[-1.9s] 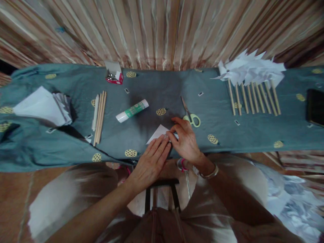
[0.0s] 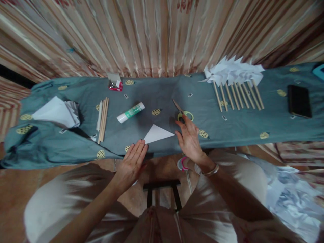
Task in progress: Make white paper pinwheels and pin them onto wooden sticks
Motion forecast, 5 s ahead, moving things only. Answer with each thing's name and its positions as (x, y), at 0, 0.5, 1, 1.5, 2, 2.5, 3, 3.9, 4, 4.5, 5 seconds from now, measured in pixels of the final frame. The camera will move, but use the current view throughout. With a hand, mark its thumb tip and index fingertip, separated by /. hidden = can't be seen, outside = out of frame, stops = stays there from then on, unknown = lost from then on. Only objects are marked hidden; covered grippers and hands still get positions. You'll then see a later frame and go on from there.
creased white paper square: (157, 134) (156, 134) (156, 127) (162, 130) (159, 134) (158, 134) stops
left hand: (145, 160)/(149, 145) (145, 161)/(147, 146) (157, 143)/(167, 132) (159, 140)/(163, 137) (153, 147)/(156, 145) (152, 142)/(153, 132) (162, 155)/(165, 141) (164, 156)/(165, 138) stops
right hand: (177, 131)/(174, 122) (164, 137)/(163, 135) (167, 139)/(162, 138) (177, 138)/(164, 131) (170, 142)/(167, 142) (167, 134)/(165, 134) (166, 132)/(164, 129) (165, 131)/(164, 127) (165, 132)/(164, 127) (165, 132)/(165, 126) (167, 130)/(165, 125)

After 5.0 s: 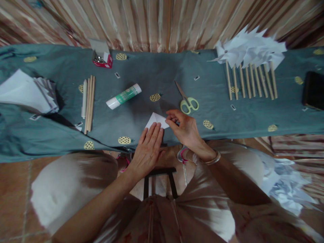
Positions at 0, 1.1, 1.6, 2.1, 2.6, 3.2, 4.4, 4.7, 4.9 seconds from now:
creased white paper square: (157, 121) (158, 120) (157, 123) (156, 119) (158, 107) (144, 92) (122, 69) (135, 75) (138, 76)
green-handled scissors: (186, 101) (186, 101) (186, 101) (186, 101) (186, 101) (184, 99) (166, 114) (168, 118) (168, 118)
left hand: (164, 148)/(165, 128) (163, 147)/(164, 128) (144, 152)/(144, 135) (142, 144)/(137, 124) (160, 115)/(154, 118) (138, 94)/(135, 103) (117, 74)/(115, 81) (130, 79)/(128, 83) (133, 81)/(131, 85)
right hand: (167, 120)/(164, 114) (165, 124)/(164, 112) (177, 121)/(170, 114) (170, 124)/(168, 125) (176, 108)/(172, 106) (187, 107)/(187, 104) (165, 121)/(155, 117) (167, 132)/(158, 124) (164, 132)/(157, 124)

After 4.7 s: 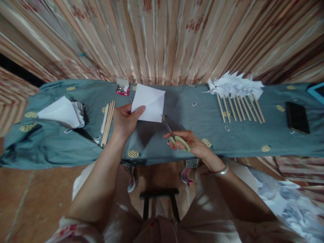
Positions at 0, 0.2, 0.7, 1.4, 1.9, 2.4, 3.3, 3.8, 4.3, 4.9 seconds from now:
creased white paper square: (149, 103) (151, 104) (152, 105) (151, 105) (151, 105) (154, 108) stops
left hand: (146, 106)/(144, 109) (148, 108)/(146, 110) (151, 108)/(147, 111) (151, 109)/(147, 111) (151, 109)/(147, 110) (153, 111)/(149, 113) stops

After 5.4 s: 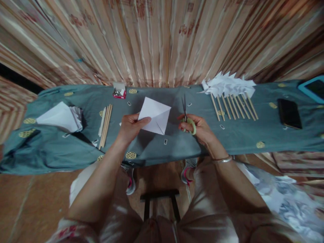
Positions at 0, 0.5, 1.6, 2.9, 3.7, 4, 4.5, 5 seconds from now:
creased white paper square: (154, 115) (168, 129) (141, 105) (146, 105) stops
green-handled scissors: (186, 118) (181, 118) (165, 128) (162, 134) stops
left hand: (153, 119)/(149, 120) (162, 127)/(159, 129) (149, 113)/(145, 114) (152, 114)/(149, 117) stops
right hand: (179, 125)/(178, 121) (172, 129)/(173, 119) (158, 129)/(156, 129) (155, 142)/(156, 139) stops

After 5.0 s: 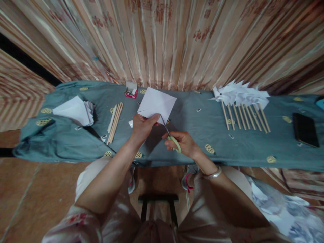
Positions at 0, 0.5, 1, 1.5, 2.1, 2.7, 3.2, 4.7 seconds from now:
creased white paper square: (157, 105) (158, 106) (158, 106) (158, 107) (158, 107) (158, 107) (152, 104) (171, 114)
green-handled scissors: (170, 136) (170, 135) (170, 134) (169, 134) (169, 133) (169, 133) (169, 134) (192, 113)
left hand: (162, 115)/(159, 115) (163, 115)/(160, 117) (162, 116)/(160, 119) (163, 117)/(160, 118) (163, 117)/(160, 119) (163, 116)/(160, 117) (159, 113)/(155, 114) (170, 116)/(167, 118)
right hand: (163, 145)/(163, 140) (162, 144)/(163, 140) (162, 143)/(163, 140) (162, 143)/(164, 139) (161, 143)/(164, 139) (161, 142)/(164, 139) (163, 142)/(164, 142) (180, 114)/(180, 114)

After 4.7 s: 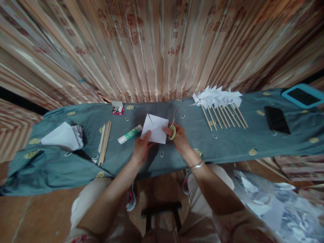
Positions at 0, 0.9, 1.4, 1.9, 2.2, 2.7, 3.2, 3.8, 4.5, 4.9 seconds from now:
creased white paper square: (155, 128) (139, 122) (141, 123) (141, 123) (141, 123) (141, 123) (142, 124) stops
green-handled scissors: (173, 124) (157, 146) stops
left hand: (153, 130)/(153, 132) (135, 123)/(137, 124) (137, 125)/(139, 126) (138, 125)/(139, 127) (137, 125)/(139, 127) (136, 125)/(137, 126) (138, 126)/(139, 127) stops
right hand: (162, 128)/(164, 126) (151, 153)/(151, 151) (152, 152)/(152, 152) (151, 154)/(153, 152) stops

